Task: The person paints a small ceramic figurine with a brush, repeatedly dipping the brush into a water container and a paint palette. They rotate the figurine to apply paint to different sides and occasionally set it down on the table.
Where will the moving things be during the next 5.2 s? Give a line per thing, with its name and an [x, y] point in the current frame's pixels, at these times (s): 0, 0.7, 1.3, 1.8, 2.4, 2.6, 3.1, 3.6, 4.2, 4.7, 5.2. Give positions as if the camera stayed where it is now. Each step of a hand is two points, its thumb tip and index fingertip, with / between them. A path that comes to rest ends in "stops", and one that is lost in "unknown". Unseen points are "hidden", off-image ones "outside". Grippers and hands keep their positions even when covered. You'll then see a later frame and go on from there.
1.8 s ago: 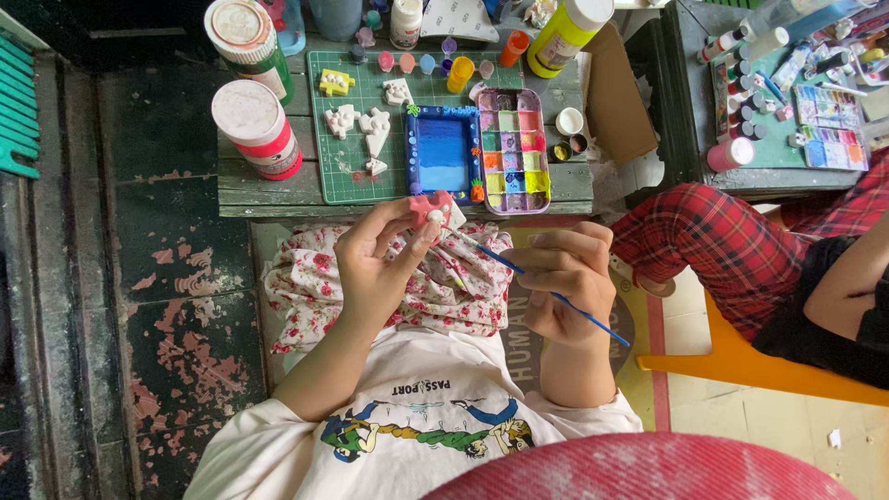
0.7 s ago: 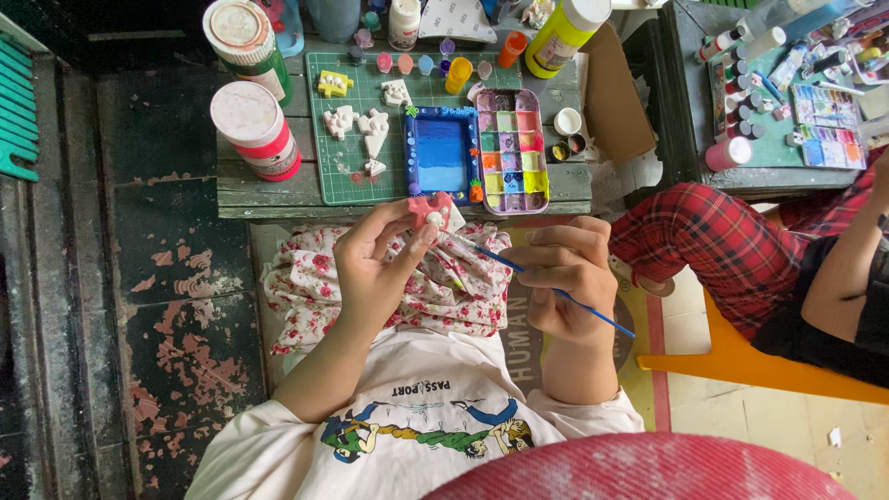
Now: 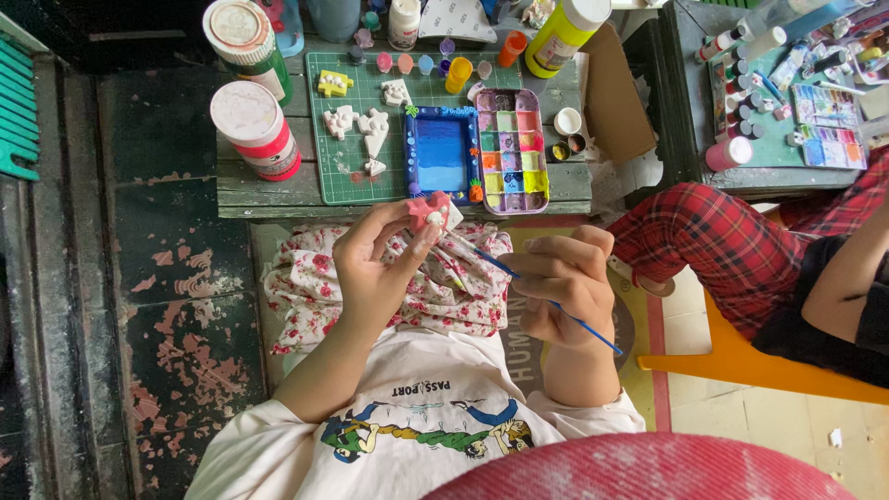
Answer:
pink and white ceramic figurine: [432, 212] [440, 227] [446, 239] [450, 249] [449, 267] [450, 265] [453, 275] [452, 285] [452, 298] [434, 303] [430, 301]
blue-handled paintbrush: [533, 287] [540, 307] [538, 327] [548, 335] [539, 356] [539, 354] [540, 368] [534, 381] [537, 396] [529, 402] [578, 383]
left hand: [433, 233]/[421, 204] [440, 244]/[426, 218] [444, 254]/[432, 227] [448, 269]/[434, 243] [448, 280]/[435, 257] [449, 283]/[435, 259] [453, 294]/[439, 269] [450, 304]/[436, 278] [449, 312]/[435, 288] [433, 319]/[419, 294] [420, 315]/[403, 275]
right hand: [525, 283]/[528, 285] [531, 298]/[531, 302] [530, 317]/[531, 319] [536, 332]/[539, 333] [537, 347]/[536, 352] [538, 348]/[538, 353] [541, 365]/[540, 370] [539, 372]/[536, 383] [539, 381]/[536, 393] [528, 391]/[525, 399] [598, 396]/[587, 377]

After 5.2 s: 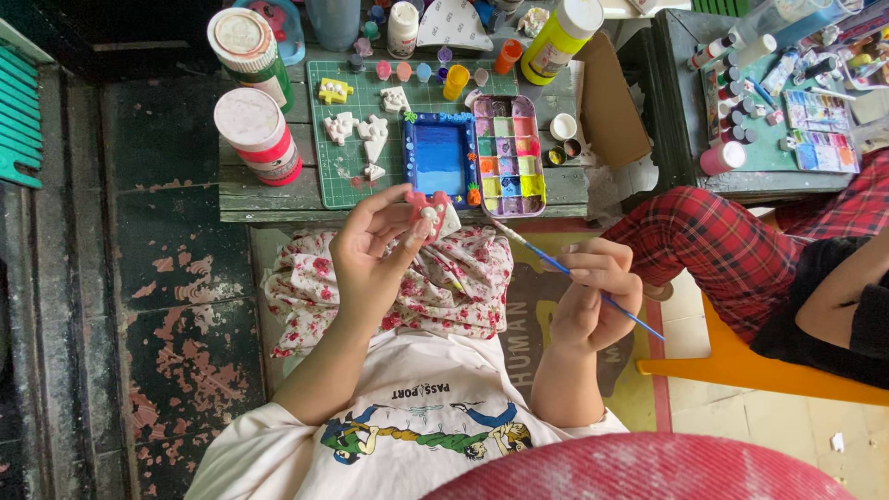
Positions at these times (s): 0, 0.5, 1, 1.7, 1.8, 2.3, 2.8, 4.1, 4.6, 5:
pink and white ceramic figurine: [432, 214] [427, 192] [434, 156] [430, 117] [403, 153] [404, 156] [399, 168] [391, 161] [388, 172] [388, 174]
blue-handled paintbrush: [572, 275] [551, 242] [543, 201] [532, 141] [498, 183] [508, 198] [508, 206] [541, 114] [503, 194] [492, 197]
left hand: [423, 227]/[406, 189] [421, 207]/[408, 169] [430, 167]/[419, 131] [429, 136]/[416, 93] [407, 162]/[393, 121] [406, 176]/[389, 131] [402, 188]/[384, 141] [385, 168]/[369, 133] [385, 182]/[364, 135] [389, 187]/[365, 139]
right hand: [590, 281]/[581, 271] [561, 250]/[557, 239] [549, 194]/[542, 192] [527, 129]/[527, 135] [495, 166]/[495, 169] [492, 186]/[496, 187] [495, 187]/[497, 193] [533, 112]/[525, 112] [502, 183]/[495, 190] [487, 184]/[483, 193]

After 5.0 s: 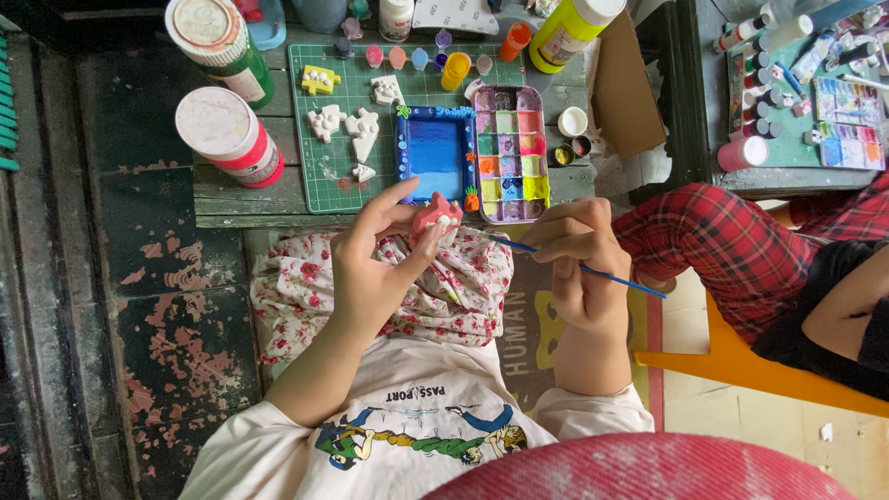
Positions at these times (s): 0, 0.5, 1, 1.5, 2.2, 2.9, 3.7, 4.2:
pink and white ceramic figurine: [438, 218] [437, 219] [442, 220] [449, 204] [451, 174] [454, 162] [466, 169] [465, 167]
blue-handled paintbrush: [563, 260] [563, 263] [567, 262] [577, 246] [566, 218] [565, 177] [552, 164] [608, 177]
left hand: [438, 231]/[414, 180] [440, 232]/[415, 181] [444, 235]/[419, 185] [448, 219]/[428, 164] [442, 185]/[429, 134] [446, 171]/[440, 122] [466, 177]/[448, 119] [463, 179]/[440, 119]
right hand: [558, 246]/[551, 252] [555, 247]/[549, 253] [561, 247]/[553, 253] [573, 233]/[563, 237] [575, 215]/[565, 213] [578, 191]/[553, 179] [464, 218]/[523, 192] [624, 200]/[610, 168]

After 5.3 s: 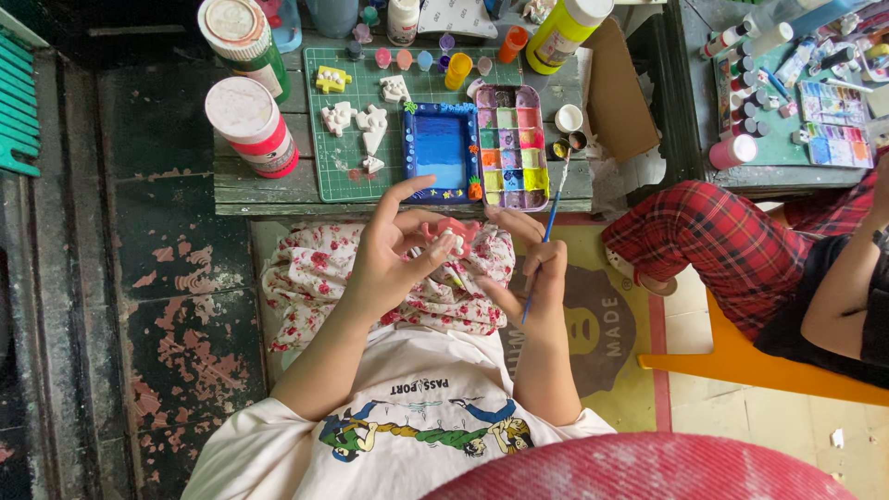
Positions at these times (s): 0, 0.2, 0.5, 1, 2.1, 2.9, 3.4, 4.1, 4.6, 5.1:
pink and white ceramic figurine: [451, 237] [451, 241] [455, 244] [451, 236] [384, 189] [385, 200] [404, 211] [412, 225] [426, 240] [430, 241]
blue-handled paintbrush: [547, 233] [544, 231] [548, 238] [584, 237] [523, 174] [536, 152] [571, 199] [577, 242] [548, 308] [523, 304]
left hand: [448, 244]/[432, 182] [452, 249]/[434, 184] [455, 253]/[440, 194] [448, 246]/[439, 209] [387, 196]/[374, 177] [389, 206]/[379, 188] [405, 218]/[397, 198] [415, 232]/[406, 215] [427, 254]/[417, 224] [432, 257]/[422, 228]
right hand: [478, 274]/[528, 261] [451, 272]/[517, 257] [452, 265]/[519, 261] [598, 293]/[571, 253] [516, 166]/[511, 152] [516, 163]/[530, 165] [600, 189]/[594, 191] [600, 236]/[591, 235] [562, 320]/[567, 306] [529, 313]/[540, 302]

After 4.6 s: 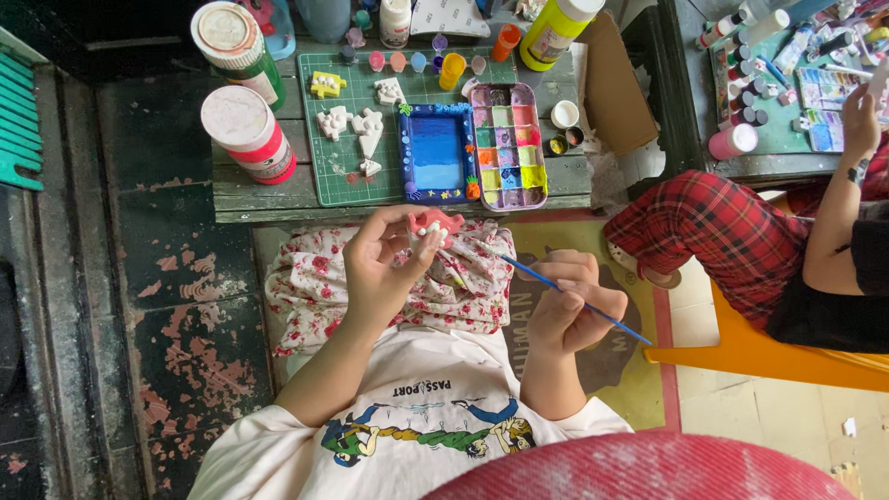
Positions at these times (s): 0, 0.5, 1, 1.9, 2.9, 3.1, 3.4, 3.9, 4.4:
pink and white ceramic figurine: [435, 228] [439, 228] [438, 230] [439, 231] [440, 216] [444, 218] [453, 216] [462, 212] [448, 210]
blue-handled paintbrush: [558, 287] [533, 284] [531, 285] [530, 284] [516, 229] [512, 237] [521, 235] [528, 235] [518, 234]
left hand: [436, 241]/[425, 212] [441, 244]/[430, 215] [442, 245]/[429, 216] [442, 242]/[429, 216] [431, 221]/[425, 212] [433, 223]/[429, 211] [404, 208]/[443, 201] [435, 241]/[454, 213] [443, 233]/[442, 216]
right hand: [572, 298]/[576, 286] [540, 292]/[550, 282] [538, 291]/[547, 281] [533, 289]/[542, 279] [435, 254]/[494, 247] [434, 247]/[491, 249] [445, 243]/[498, 249] [453, 234]/[506, 243] [442, 251]/[496, 249]

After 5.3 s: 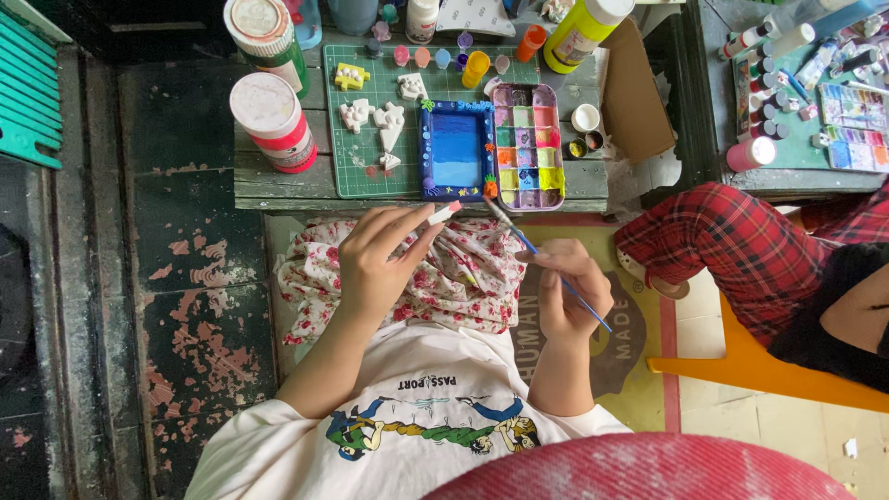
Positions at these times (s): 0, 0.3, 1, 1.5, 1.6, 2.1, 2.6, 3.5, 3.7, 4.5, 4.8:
blue-handled paintbrush: [546, 264] [532, 269] [520, 271] [522, 266] [520, 269] [521, 259] [550, 249] [534, 261] [534, 261] [535, 259] [578, 229]
left hand: [434, 226]/[428, 204] [432, 228]/[424, 204] [431, 227]/[425, 206] [430, 227]/[426, 206] [429, 226]/[425, 205] [427, 224]/[425, 203] [414, 220]/[410, 201] [412, 221]/[410, 202] [413, 220]/[412, 202] [420, 217]/[413, 199] [430, 222]/[420, 189]
right hand: [550, 263]/[543, 259] [533, 270]/[527, 258] [519, 273]/[508, 262] [523, 268]/[512, 255] [523, 274]/[511, 262] [524, 261]/[515, 254] [554, 251]/[546, 247] [533, 257]/[524, 255] [532, 257]/[524, 257] [534, 258]/[526, 258] [568, 242]/[550, 235]

